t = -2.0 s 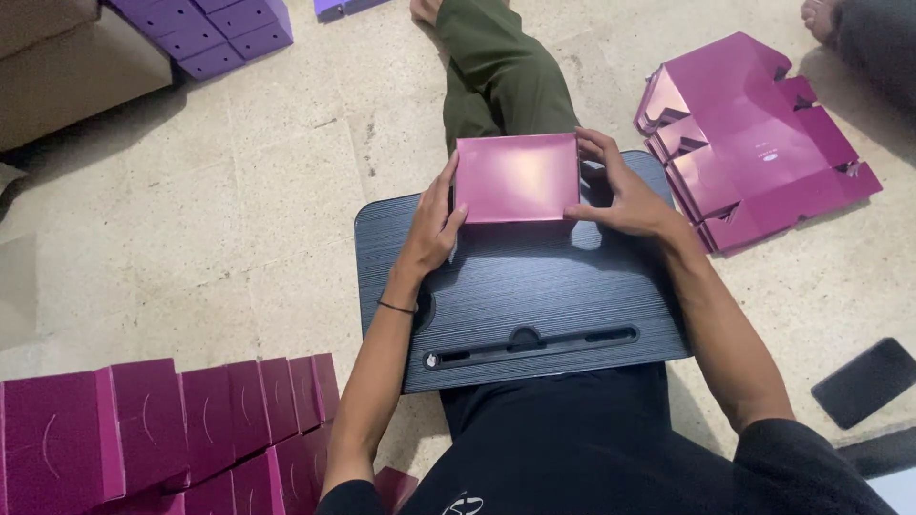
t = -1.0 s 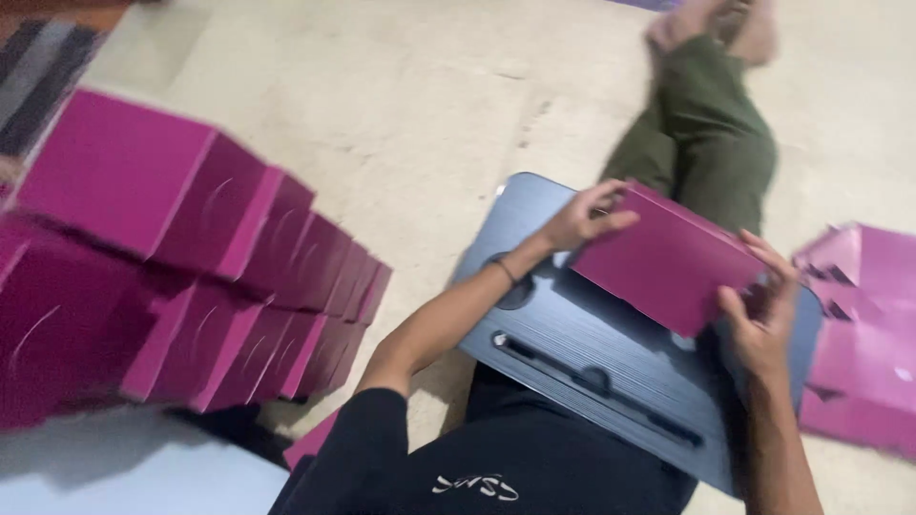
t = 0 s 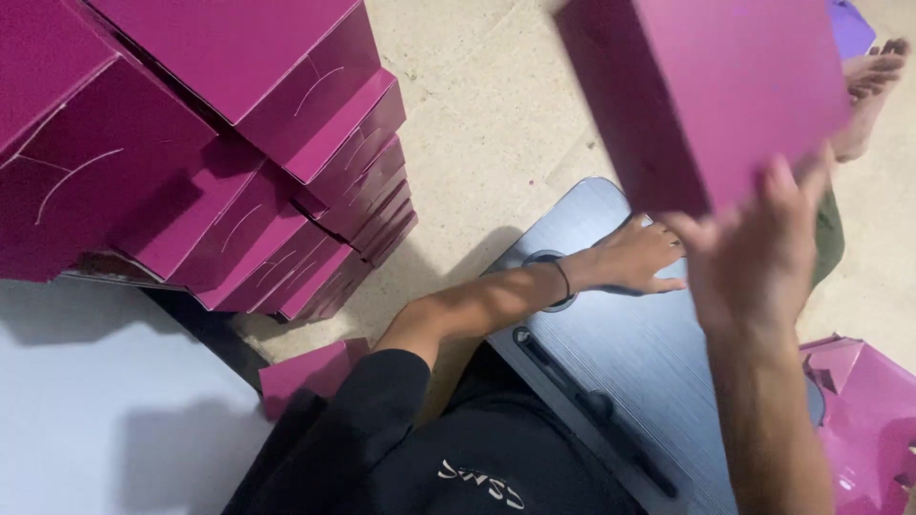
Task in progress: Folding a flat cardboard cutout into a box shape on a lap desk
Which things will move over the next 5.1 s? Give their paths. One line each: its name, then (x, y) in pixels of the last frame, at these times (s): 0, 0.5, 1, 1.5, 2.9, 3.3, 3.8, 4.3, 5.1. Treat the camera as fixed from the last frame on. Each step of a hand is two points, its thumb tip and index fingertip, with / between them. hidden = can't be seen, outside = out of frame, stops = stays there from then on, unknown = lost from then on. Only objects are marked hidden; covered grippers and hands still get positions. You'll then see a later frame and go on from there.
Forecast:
assembled magenta cardboard box: (708, 97) (249, 21) hidden hidden hidden hidden hidden hidden hidden
magenta and white flat cardboard cutout: (866, 429) (866, 429) (866, 429) (866, 429) (866, 480) (900, 462) outside (668, 395) (718, 414)
left hand: (683, 284)/(699, 242) (682, 286)/(687, 253) (657, 261)/(668, 224) (714, 290)/(721, 258) (724, 302)/(733, 274) (721, 300)/(729, 270) (750, 285)/(778, 252) (725, 257)/(759, 268) (728, 307)/(761, 292)
right hand: (747, 170)/(792, 133) (466, 156)/(466, 55) outside outside (786, 500)/(771, 505) (874, 491)/(857, 492) outside (684, 420)/(667, 408) (682, 388)/(714, 358)

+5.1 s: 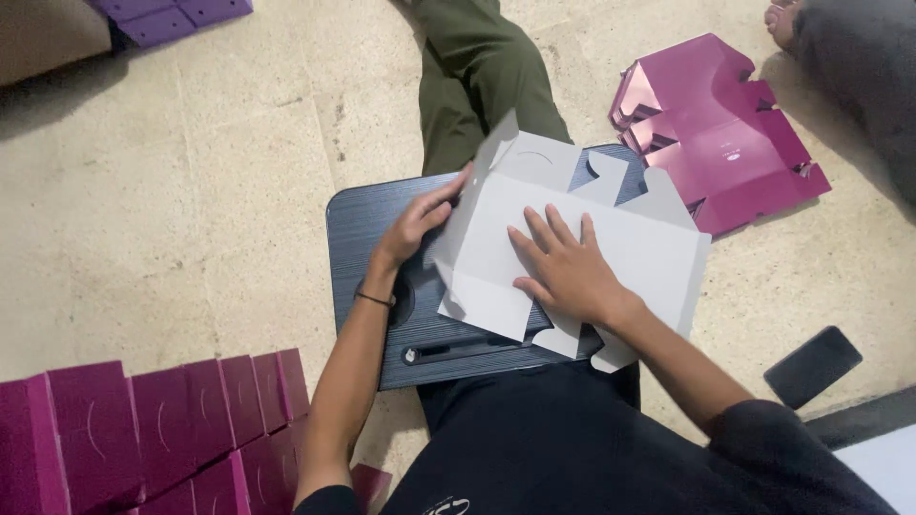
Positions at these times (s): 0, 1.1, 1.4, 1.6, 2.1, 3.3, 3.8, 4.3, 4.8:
magenta and white flat cardboard cutout: (570, 250) (589, 281) (586, 257) stops
left hand: (454, 208)/(470, 168) (493, 262)/(490, 205) (500, 256)/(489, 193) (508, 247)/(480, 193) (492, 224)/(458, 231) (483, 216)/(464, 232) (481, 210)/(455, 231) stops
right hand: (509, 280)/(510, 231) (499, 179)/(503, 152) (507, 139)/(521, 127) (507, 125)/(530, 118) (513, 127)/(525, 129) (484, 191)/(489, 192) (496, 176)/(495, 176) (510, 161)/(505, 165) (511, 151)/(508, 153)

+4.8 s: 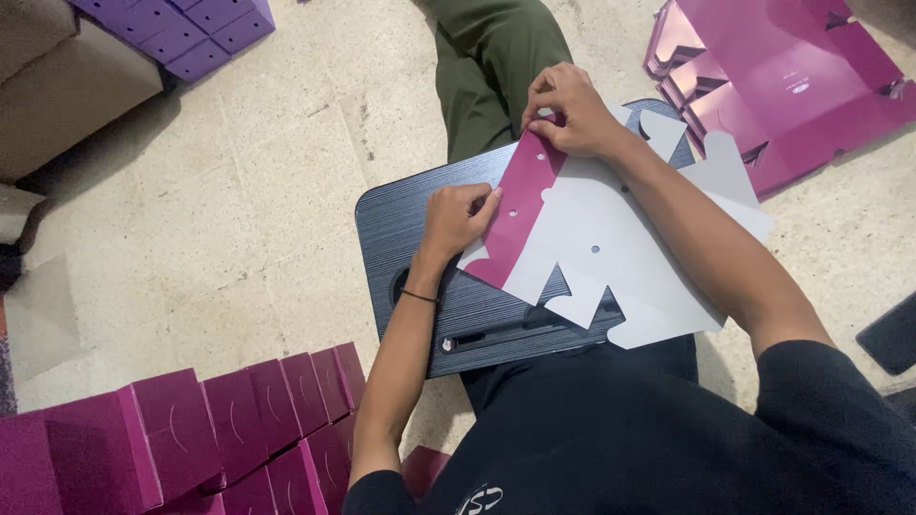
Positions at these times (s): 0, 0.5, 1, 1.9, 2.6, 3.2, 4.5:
left hand: (500, 190)/(475, 217) (500, 191)/(476, 217) (501, 192)/(477, 216) (500, 193)/(477, 217) (497, 197)/(477, 218) (487, 218)/(462, 233) (458, 198)/(449, 156)
right hand: (527, 124)/(524, 127) (528, 119)/(527, 124) (528, 121)/(530, 123) (502, 169)/(501, 135) (509, 160)/(506, 137) (510, 159)/(507, 146) (507, 178)/(525, 168)

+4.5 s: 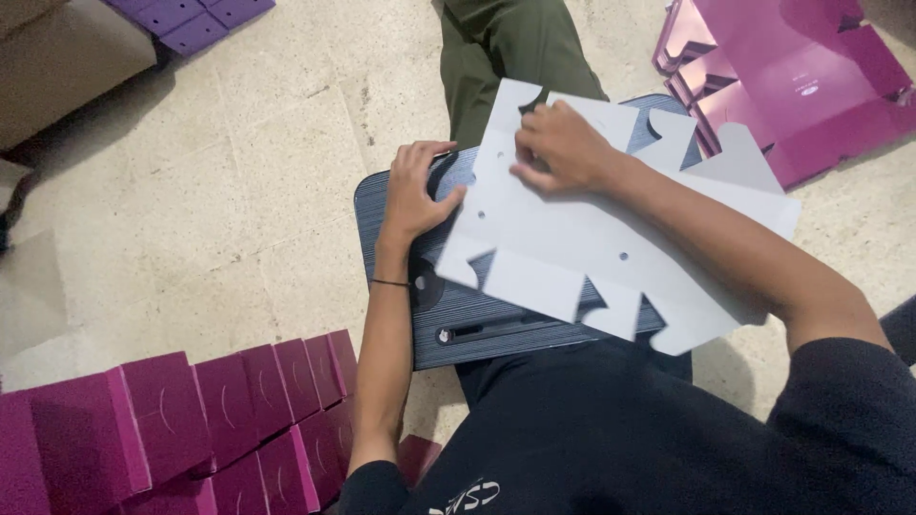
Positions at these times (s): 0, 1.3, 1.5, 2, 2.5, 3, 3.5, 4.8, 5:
magenta and white flat cardboard cutout: (615, 217) (637, 239) stops
left hand: (462, 188)/(455, 145) (515, 220)/(501, 162) (517, 232)/(505, 174) (517, 220)/(509, 169) (508, 187)/(501, 184) (500, 169)/(500, 173) (505, 173)/(504, 172) (503, 168)/(498, 180) (479, 158)/(491, 136)
right hand: (512, 170)/(531, 161) (513, 195)/(537, 178) (514, 193)/(528, 171) (513, 197)/(531, 172) (514, 202)/(533, 171) (524, 174)/(533, 169) (529, 176)/(535, 173) (516, 190)/(529, 177) (521, 171)/(535, 163)

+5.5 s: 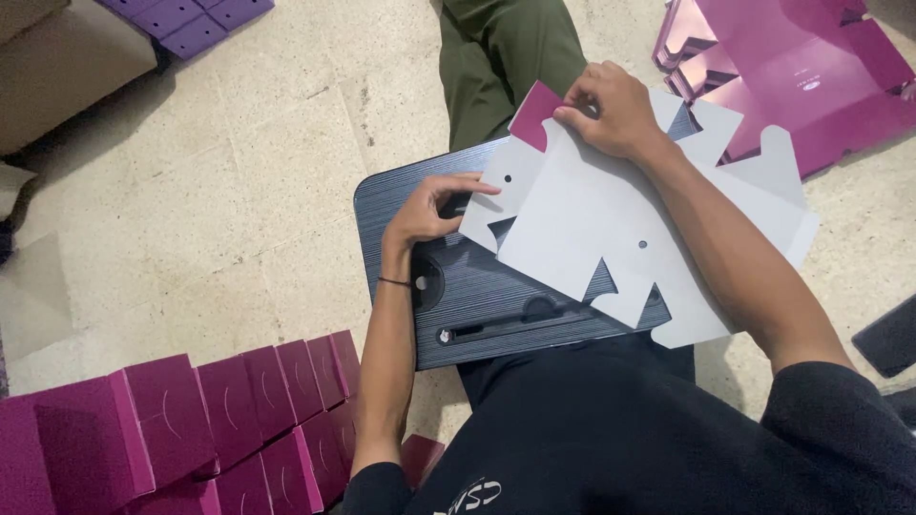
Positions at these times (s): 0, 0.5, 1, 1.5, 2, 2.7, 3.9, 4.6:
magenta and white flat cardboard cutout: (640, 217) (645, 217) (645, 218) (645, 219) (646, 219) (594, 227) stops
left hand: (478, 216)/(496, 191) (490, 186)/(485, 153) (512, 204)/(500, 148) (521, 213)/(504, 137) (519, 195)/(498, 133) (474, 169)/(467, 162) (505, 208)/(503, 183) (503, 209)/(501, 191)
right hand: (554, 112)/(571, 109) (553, 116)/(570, 113) (552, 118)/(569, 112) (550, 117)/(568, 112) (558, 115)/(567, 109) (549, 111)/(547, 107) (546, 142)/(540, 122) (504, 177)/(505, 171)

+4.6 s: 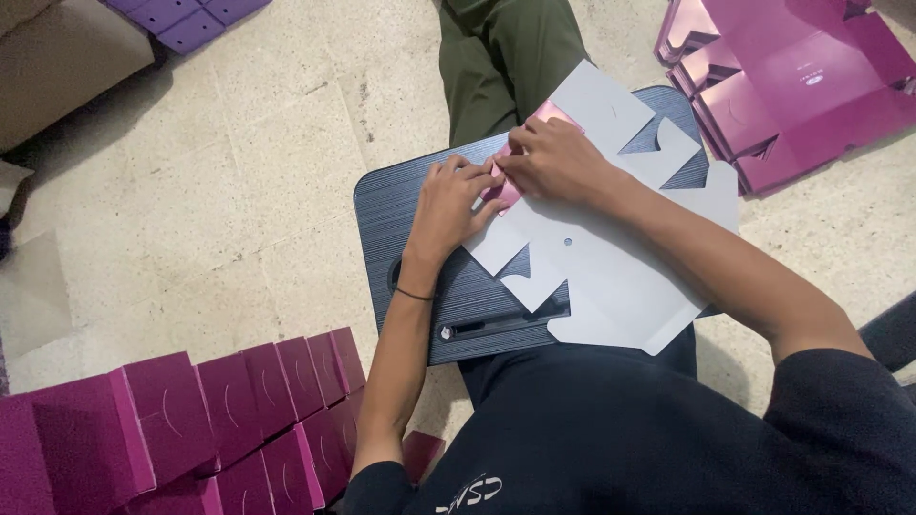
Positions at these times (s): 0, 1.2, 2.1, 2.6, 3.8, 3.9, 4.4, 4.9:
magenta and white flat cardboard cutout: (598, 217) (634, 204) (654, 203) (652, 199) (644, 166) (648, 170) (654, 180) (652, 182)
left hand: (505, 206)/(503, 188) (525, 222)/(518, 218) (540, 252)/(530, 187) (546, 247)/(532, 163) (538, 223)/(522, 150) (541, 227)/(533, 158) (543, 245)/(543, 177) (549, 240)/(543, 175)
right hand: (506, 174)/(507, 168) (533, 121)/(547, 79) (558, 212)/(556, 170) (521, 204)/(537, 148) (559, 280)/(552, 268) (560, 265)/(554, 260) (566, 222)/(578, 197) (546, 246)/(576, 238)

